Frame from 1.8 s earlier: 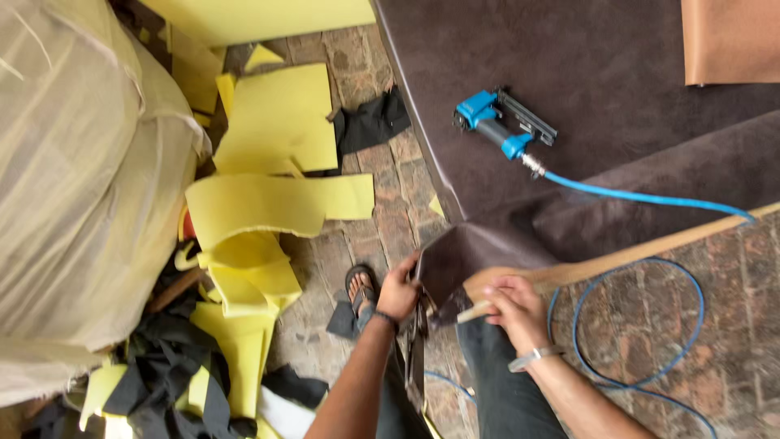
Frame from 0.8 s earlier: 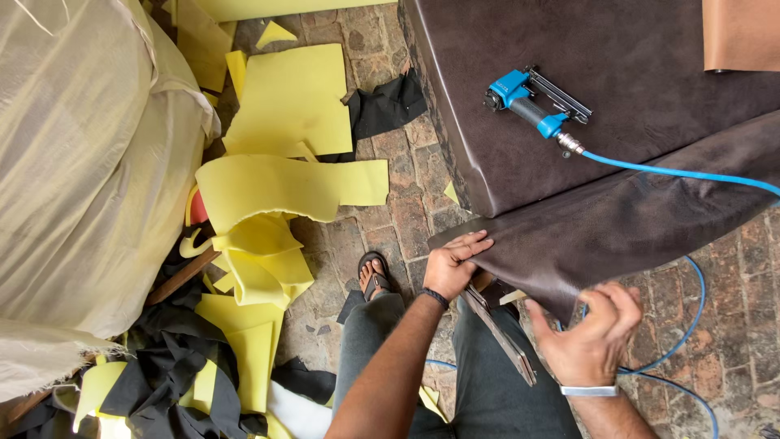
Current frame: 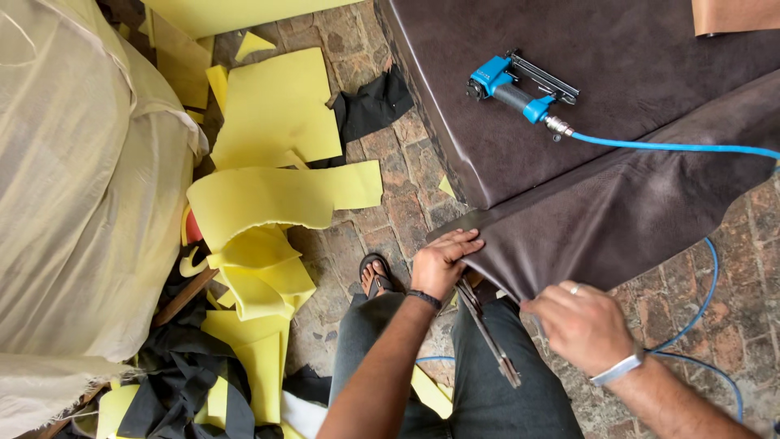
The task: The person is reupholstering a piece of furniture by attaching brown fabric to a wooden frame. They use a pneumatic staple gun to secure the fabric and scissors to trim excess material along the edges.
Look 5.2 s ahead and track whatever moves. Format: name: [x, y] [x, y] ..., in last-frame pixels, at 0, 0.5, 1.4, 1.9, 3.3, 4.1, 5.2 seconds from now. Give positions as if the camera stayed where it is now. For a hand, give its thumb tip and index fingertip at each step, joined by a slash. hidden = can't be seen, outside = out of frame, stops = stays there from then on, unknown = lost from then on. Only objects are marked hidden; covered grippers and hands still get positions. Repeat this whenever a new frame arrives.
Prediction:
blue pneumatic staple gun with hose: [518, 88] [518, 88] [518, 88] [518, 88] [515, 85] [517, 285] [497, 290]
wooden panel draped in dark brown leather: [615, 205] [608, 205] [609, 202] [595, 201] [583, 229] [619, 203] [605, 209]
left hand: [465, 258]/[479, 239] [451, 264]/[472, 248] [463, 270]/[466, 229] [448, 257]/[465, 243] [481, 272]/[467, 233] [465, 267]/[459, 226] [441, 260]/[456, 228]
right hand: [543, 305]/[526, 301] [522, 301]/[514, 286] [520, 301]/[519, 291] [481, 310]/[481, 273] [510, 117]/[516, 71] [528, 309]/[526, 287] [506, 317]/[509, 304]

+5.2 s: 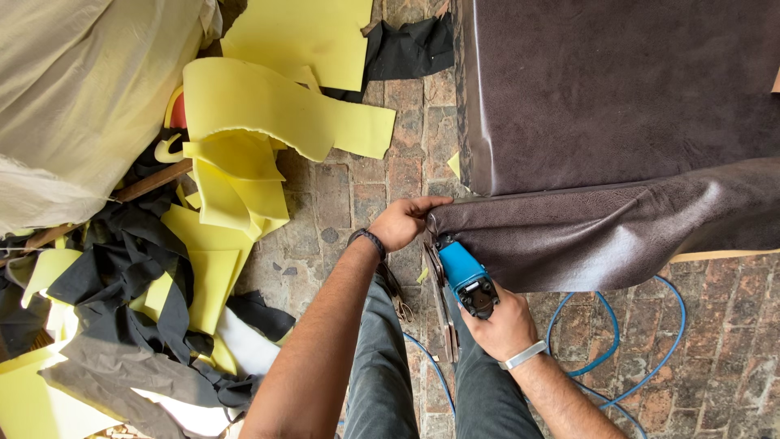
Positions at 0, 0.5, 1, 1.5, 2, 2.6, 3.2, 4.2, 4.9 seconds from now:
blue pneumatic staple gun with hose: [467, 277] [502, 282] [506, 293] [473, 313] [477, 320] [727, 395] outside outside outside
wooden panel draped in dark brown leather: [609, 232] [615, 229] [628, 227] [615, 226] [611, 231] outside outside outside outside
left hand: [421, 229]/[448, 201] [474, 300]/[465, 291] [452, 284]/[455, 286] [443, 288]/[448, 290] [445, 284]/[447, 287] [702, 299]/[718, 265] [744, 236]/[759, 214] outside outside
right hand: [465, 306]/[473, 294] [497, 309]/[509, 299] [509, 318]/[514, 286] [481, 334]/[481, 307] [478, 342]/[487, 319] [666, 391]/[656, 395] outside/[769, 405] outside outside

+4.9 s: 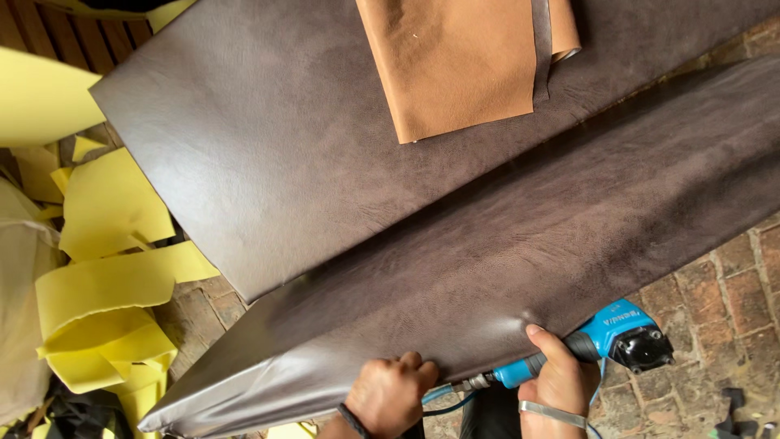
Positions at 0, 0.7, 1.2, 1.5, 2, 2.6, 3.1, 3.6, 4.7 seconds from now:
blue pneumatic staple gun with hose: [591, 344] [563, 307] [585, 305] [513, 296] [495, 271] [588, 266] [747, 205] outside [701, 191]
wooden panel draped in dark brown leather: [512, 262] [535, 249] [523, 254] [514, 242] [492, 233] [539, 214] [655, 164] [739, 146] [751, 132]
left hand: [416, 393]/[426, 377] [478, 288]/[478, 248] [461, 281]/[447, 247] [451, 262]/[435, 229] [433, 258]/[431, 215] [418, 261]/[428, 218] [560, 156]/[537, 168] [690, 98]/[689, 92] [663, 160]/[689, 88]
right hand: [532, 327]/[563, 305] [539, 298]/[548, 293] [592, 329]/[606, 311] [540, 317]/[523, 274] [522, 290]/[507, 253] [566, 287]/[584, 287] [715, 183]/[725, 193] [756, 204]/[776, 190] [670, 197]/[669, 210]

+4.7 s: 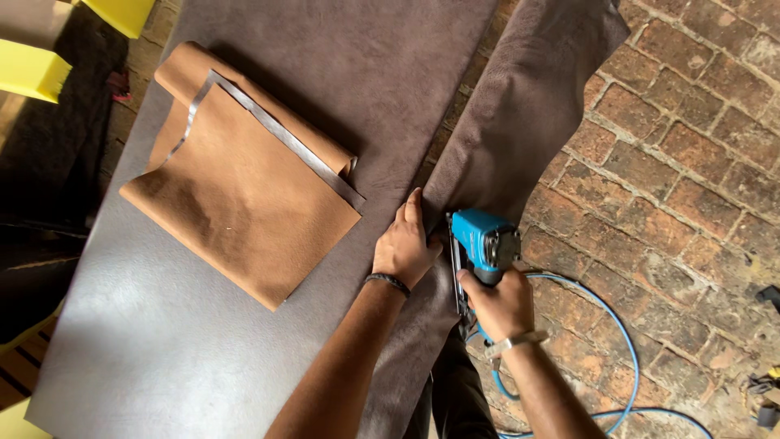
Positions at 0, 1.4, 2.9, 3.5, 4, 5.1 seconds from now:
blue pneumatic staple gun with hose: [483, 250] [592, 135] [552, 102] [501, 170] [482, 223] [476, 307]
wooden panel draped in dark brown leather: [481, 183] [510, 121] [496, 149] [478, 156] [470, 165] [418, 270]
left hand: [439, 241]/[411, 181] [517, 73]/[485, 33] [483, 128]/[462, 70] [453, 176]/[432, 115] [428, 232]/[416, 161] [353, 286]/[364, 289]
right hand: [461, 272]/[470, 281] [552, 138]/[572, 134] [530, 114]/[530, 112] [484, 192]/[486, 187] [466, 243]/[471, 242] [446, 314]/[463, 315]

